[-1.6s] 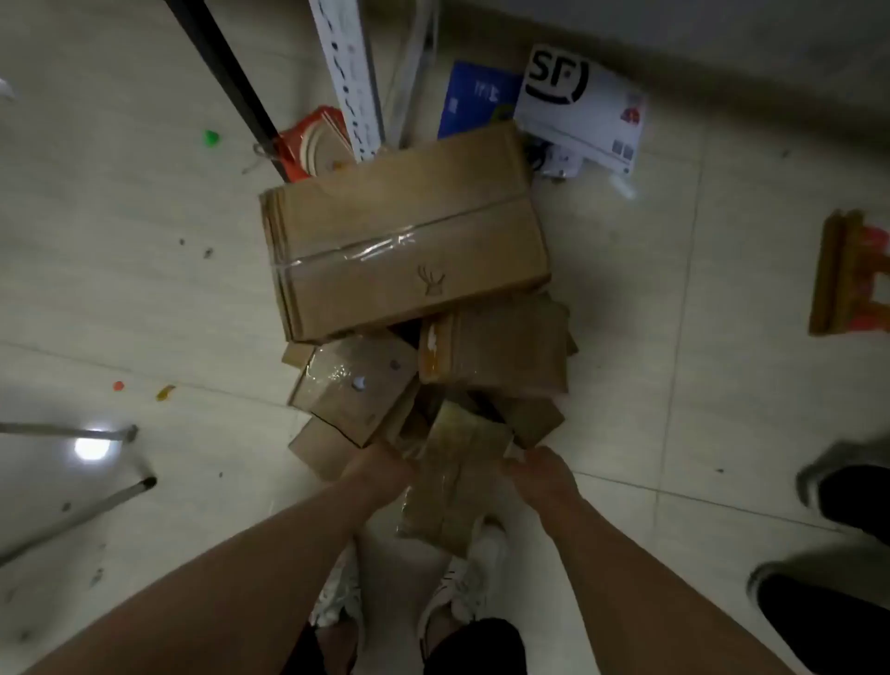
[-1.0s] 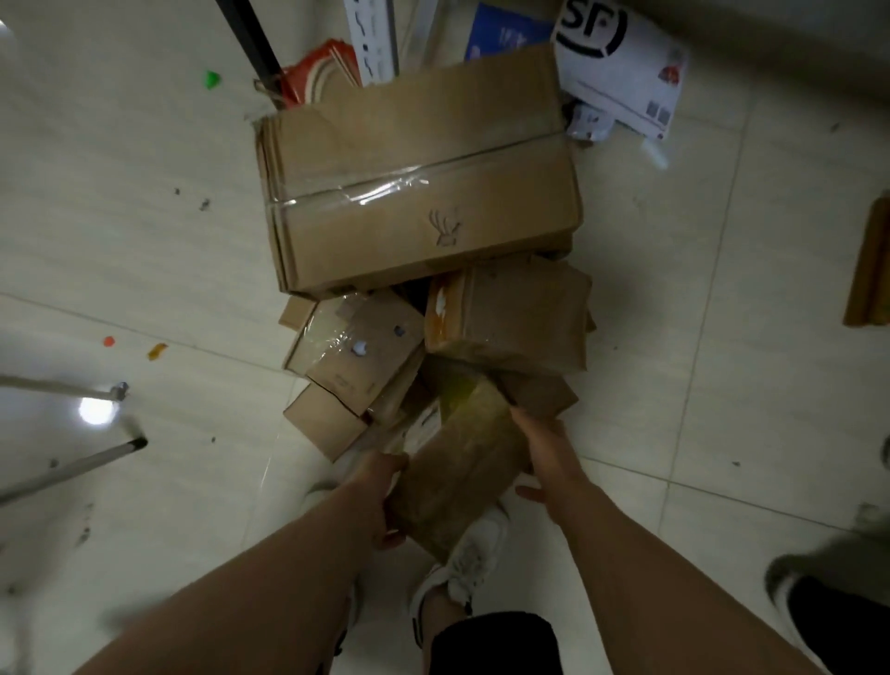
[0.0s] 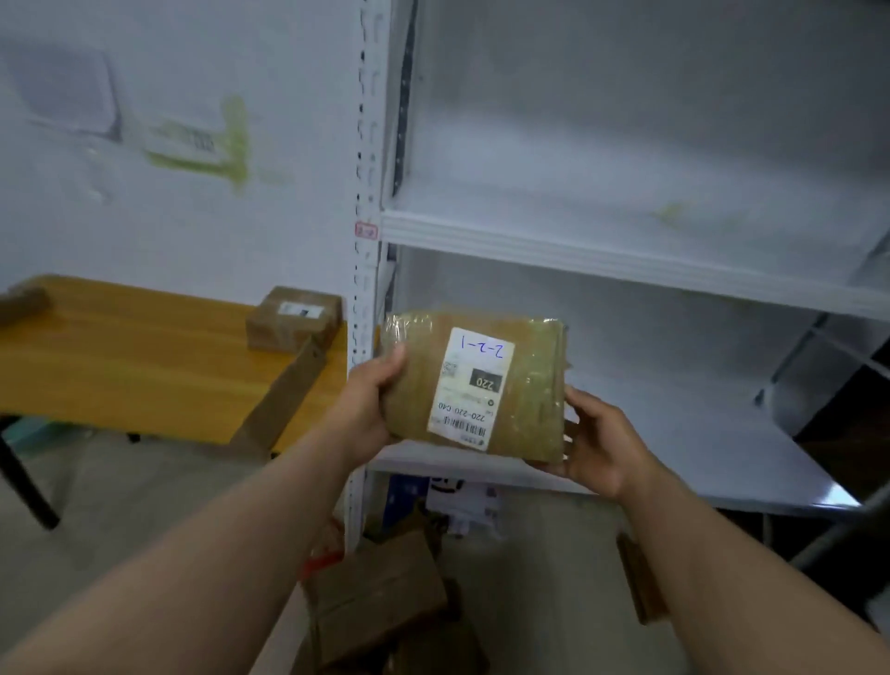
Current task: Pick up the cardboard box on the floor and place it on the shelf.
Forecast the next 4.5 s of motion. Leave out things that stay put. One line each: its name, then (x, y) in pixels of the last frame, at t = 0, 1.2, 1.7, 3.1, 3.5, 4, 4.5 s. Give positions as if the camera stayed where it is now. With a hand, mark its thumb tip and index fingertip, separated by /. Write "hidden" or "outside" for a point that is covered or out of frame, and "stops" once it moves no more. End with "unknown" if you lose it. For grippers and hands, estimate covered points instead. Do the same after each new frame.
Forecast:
small yellow-taped box labeled 2-2-1: (476, 387) (456, 134) (482, 170) (543, 133) (504, 160) (476, 151) (467, 154)
left hand: (408, 348)/(427, 361) (428, 200)/(449, 187) (444, 180)/(463, 58) (483, 168)/(474, 119) (437, 192)/(430, 181) (424, 190)/(418, 189) (427, 310)/(416, 293)
right hand: (557, 388)/(538, 392) (566, 221)/(518, 217) (585, 156)/(583, 159) (574, 168)/(592, 154) (537, 196)/(543, 184) (514, 193)/(522, 184) (508, 286)/(518, 282)

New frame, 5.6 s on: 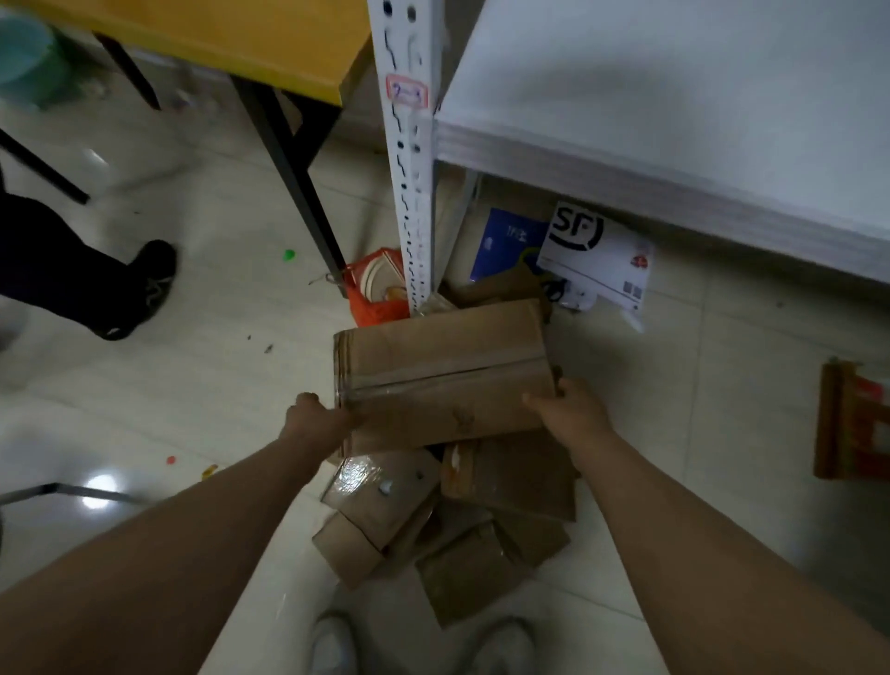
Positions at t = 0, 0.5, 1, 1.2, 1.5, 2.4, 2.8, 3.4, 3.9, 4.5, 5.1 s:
large PISEN cardboard box labeled 2-1-1: (442, 379) (457, 395) hidden hidden hidden hidden hidden hidden hidden hidden hidden
left hand: (363, 418)/(313, 401) (303, 371)/(367, 413) unknown
right hand: (523, 395)/(546, 384) (594, 349)/(572, 367) unknown

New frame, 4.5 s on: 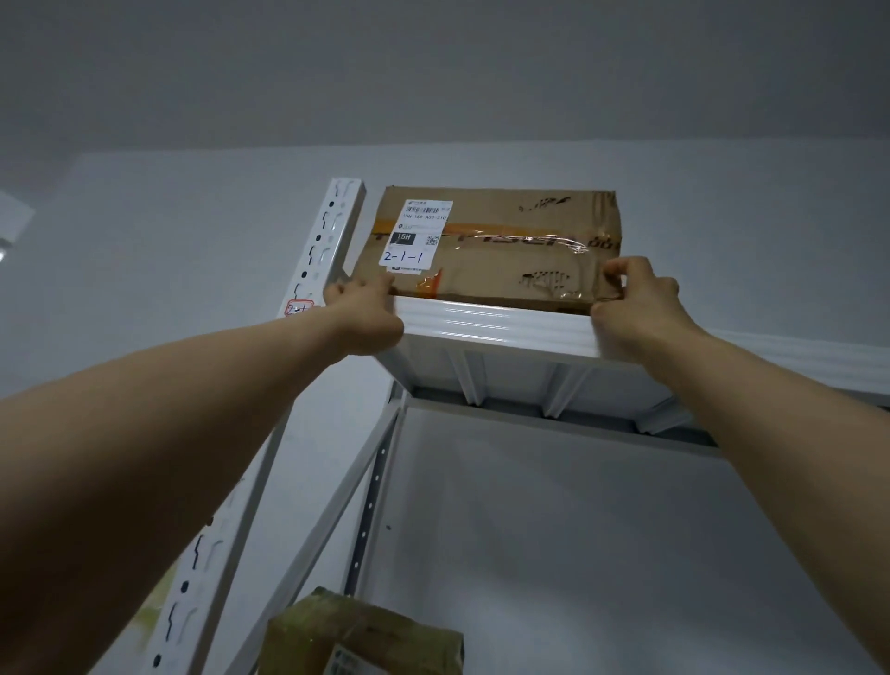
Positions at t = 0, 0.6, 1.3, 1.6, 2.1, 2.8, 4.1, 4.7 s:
left hand: (393, 332)/(399, 283) (404, 343)/(410, 292) outside unknown
right hand: (603, 302)/(610, 267) (582, 321)/(589, 306) outside unknown

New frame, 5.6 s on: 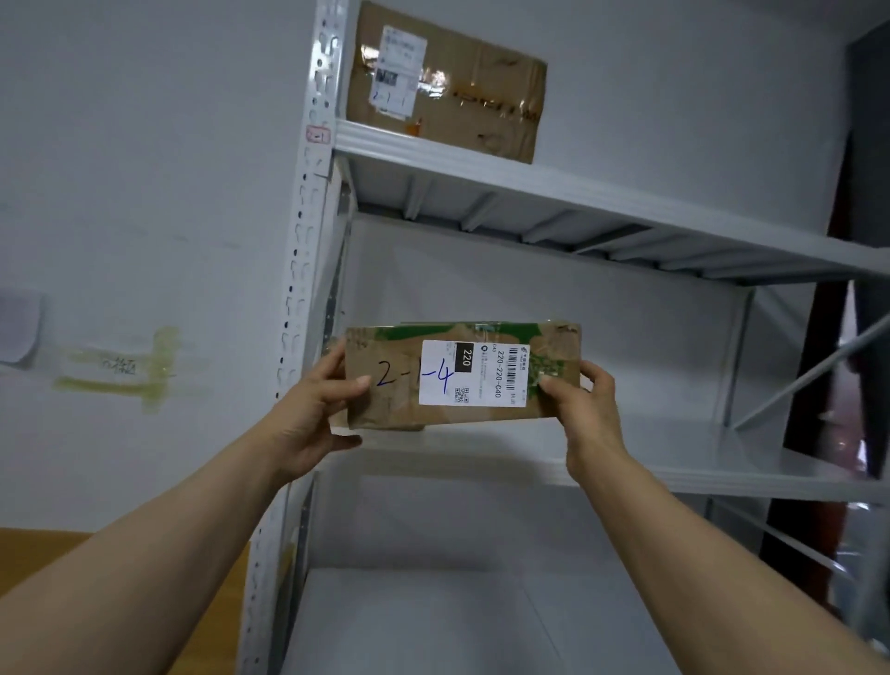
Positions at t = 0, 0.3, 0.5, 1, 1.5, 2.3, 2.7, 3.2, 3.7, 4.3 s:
green-printed cardboard box labeled 2-1-4: (463, 373) (571, 270) (613, 218) (646, 152) (703, 135) (745, 187) (766, 199) (783, 212) (785, 220) (742, 225)
left hand: (376, 389)/(374, 343) (482, 304)/(467, 257) (517, 271)/(504, 204) (526, 225)/(508, 154) (609, 188)/(603, 132) (686, 194)/(669, 164) (696, 213)/(693, 202) (721, 225)/(721, 214) (718, 234)/(722, 199) (573, 267)/(578, 240)
right hand: (541, 380)/(570, 363) (632, 300)/(675, 284) (674, 259)/(737, 230) (719, 202)/(778, 196) (747, 178)/(793, 158) (782, 199)/(795, 198) (766, 219)/(789, 204) (755, 222)/(774, 209) (751, 212)/(758, 209) (638, 280)/(652, 265)

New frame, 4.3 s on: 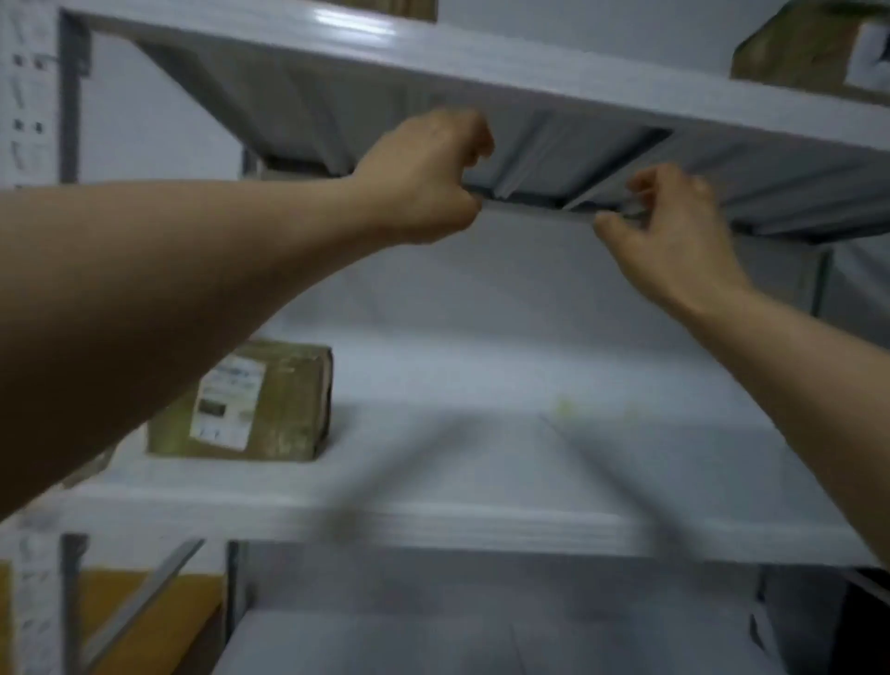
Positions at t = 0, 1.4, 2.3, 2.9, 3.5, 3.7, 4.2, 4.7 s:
left hand: (469, 191)/(481, 143) outside outside outside outside outside outside outside
right hand: (603, 212)/(632, 185) outside outside outside outside outside (20, 623)/(28, 527) outside/(234, 280)

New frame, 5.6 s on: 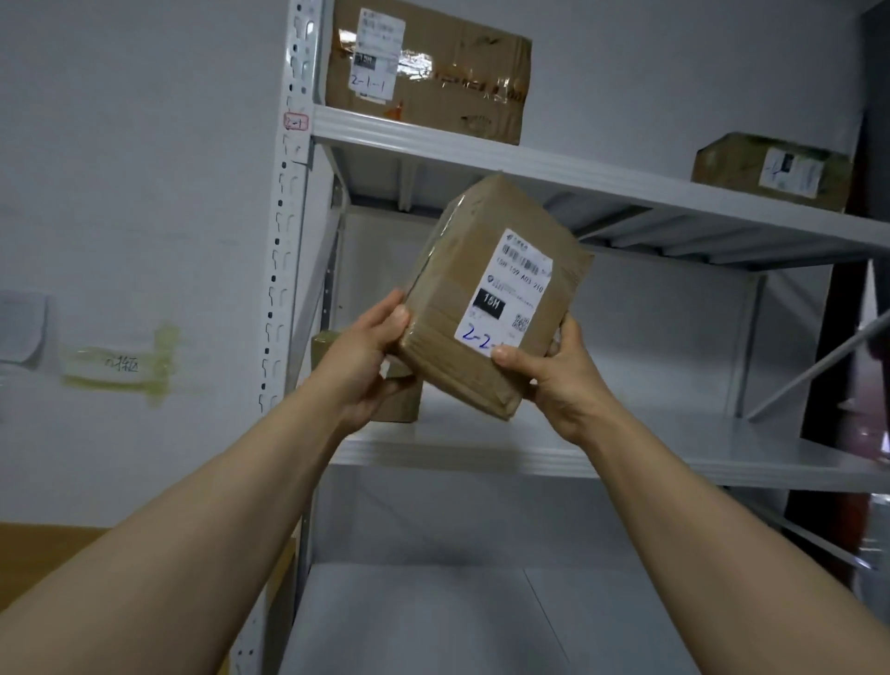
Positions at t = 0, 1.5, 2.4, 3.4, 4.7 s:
orange-taped cardboard box labeled 2-2-2: (494, 295) (481, 371) (478, 371) hidden hidden
left hand: (410, 314)/(412, 293) (458, 414)/(455, 409) (428, 451)/(419, 436) outside outside
right hand: (490, 360)/(536, 305) (484, 397)/(497, 376) (468, 426)/(484, 413) outside outside

